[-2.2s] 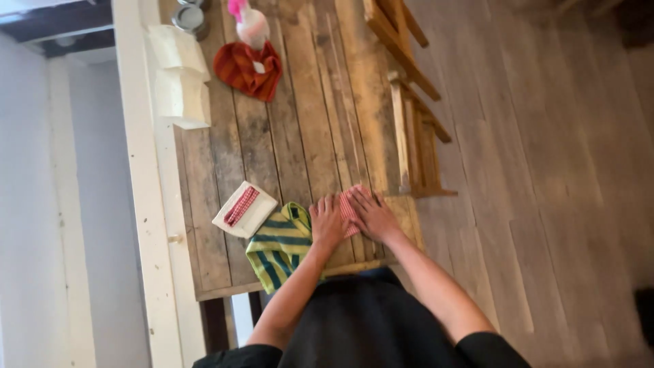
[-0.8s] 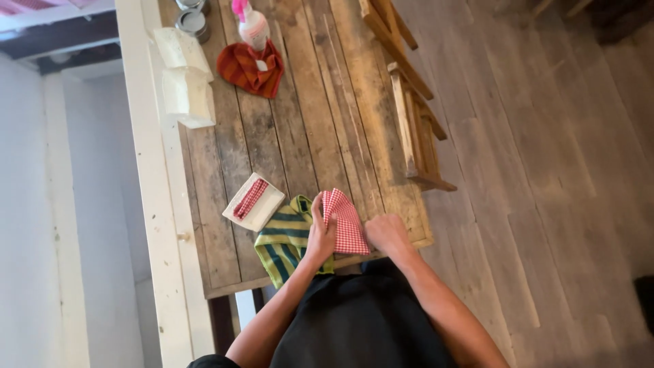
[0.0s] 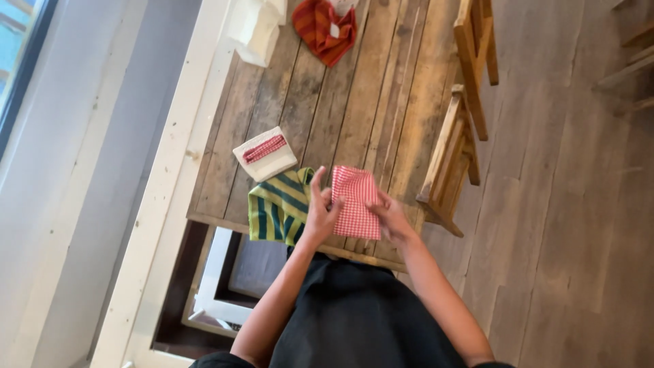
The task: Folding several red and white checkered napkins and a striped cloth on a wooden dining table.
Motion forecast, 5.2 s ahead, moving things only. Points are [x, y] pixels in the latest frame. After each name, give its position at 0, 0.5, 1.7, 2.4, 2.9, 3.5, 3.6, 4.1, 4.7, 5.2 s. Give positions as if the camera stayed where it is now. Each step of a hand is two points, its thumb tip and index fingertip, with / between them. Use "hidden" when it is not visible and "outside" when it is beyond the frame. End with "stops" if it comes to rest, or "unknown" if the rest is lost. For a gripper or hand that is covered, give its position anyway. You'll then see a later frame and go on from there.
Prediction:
red and white checkered napkin: [356, 202] [354, 198] [310, 224] [348, 248] [367, 238] [361, 230] [355, 227] [309, 223] [300, 218] [281, 166]
left hand: [343, 198]/[323, 169] [341, 203]/[325, 168] [300, 213]/[306, 191] [350, 233]/[340, 192] [350, 229]/[367, 227] [353, 215]/[353, 208] [346, 214]/[347, 203] [299, 209]/[299, 185] [290, 224]/[285, 217] [268, 181]/[268, 173]
right hand: [369, 202]/[368, 185] [370, 198]/[370, 185] [323, 233]/[327, 223] [357, 242]/[351, 225] [374, 243]/[371, 216] [358, 235]/[362, 216] [350, 233]/[353, 215] [310, 219]/[311, 204] [321, 209]/[320, 207] [320, 220]/[320, 212]

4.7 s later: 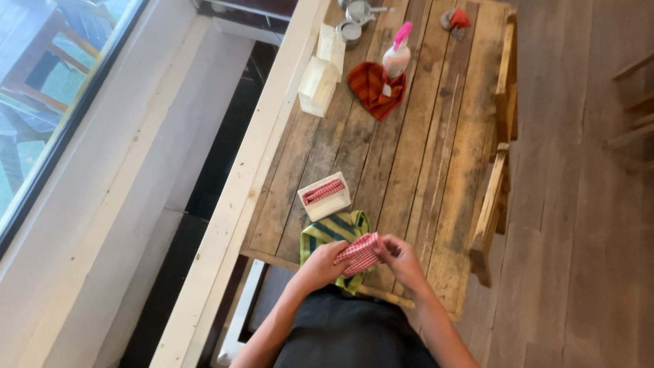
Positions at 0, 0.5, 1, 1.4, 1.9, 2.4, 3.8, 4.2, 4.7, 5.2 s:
red and white checkered napkin: [359, 255] [341, 202] [342, 202] [341, 205] [344, 200] [334, 201] [293, 162] [287, 159] stops
white napkin holder with checkered napkins: [325, 196] [325, 196] [325, 196] [327, 192] [329, 191] [327, 190] [291, 165] [282, 156] stops
white perforated napkin holder: [318, 87] [318, 87] [318, 87] [318, 87] [318, 87] [318, 87] [318, 87] [318, 87] [318, 87] [323, 102]
left hand: [352, 261]/[346, 253] [327, 216]/[328, 208] [328, 207]/[332, 199] [333, 213]/[334, 193] [333, 205]/[341, 181] [319, 219]/[315, 199] [285, 182]/[273, 168] [281, 173]/[272, 156] [321, 142]/[315, 121] [316, 133]/[318, 123]
right hand: [376, 247]/[373, 245] [369, 258]/[368, 249] [344, 267]/[345, 260] [337, 261]/[338, 254] [339, 267]/[340, 262] [347, 264]/[348, 257] [300, 202]/[304, 181] [311, 203]/[315, 182] [316, 166]/[324, 136] [320, 160]/[328, 140]

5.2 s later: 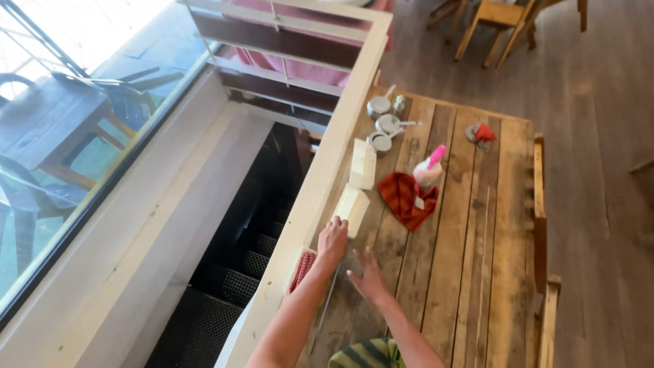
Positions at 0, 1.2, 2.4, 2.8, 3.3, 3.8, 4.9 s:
green and yellow striped cloth: [366, 357] outside outside outside outside outside outside
white perforated napkin holder: [352, 211] [363, 348] outside [392, 363] outside outside outside
left hand: [342, 239]/[344, 228] [348, 367]/[347, 357] outside outside outside outside outside
right hand: [347, 272]/[355, 248] outside outside outside/[389, 367] outside/[397, 358] outside/[388, 353] outside

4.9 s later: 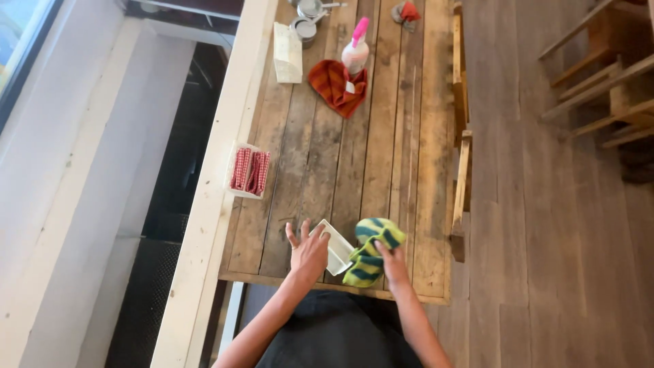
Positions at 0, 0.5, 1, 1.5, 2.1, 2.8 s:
green and yellow striped cloth: [372, 249] [340, 264] [365, 225] [356, 240] [401, 260] [377, 259]
white perforated napkin holder: [335, 247] [310, 237] [325, 243] [319, 225] [372, 244] [369, 284]
left hand: [322, 249]/[329, 237] [326, 234]/[322, 233] [313, 223]/[322, 224] [295, 223]/[303, 227] [344, 260]/[355, 255] [359, 280]/[347, 264]
right hand: [378, 242]/[378, 234] [336, 266]/[335, 256] [364, 213]/[352, 207] [356, 240]/[352, 230] [406, 260]/[401, 257] [378, 257]/[373, 252]

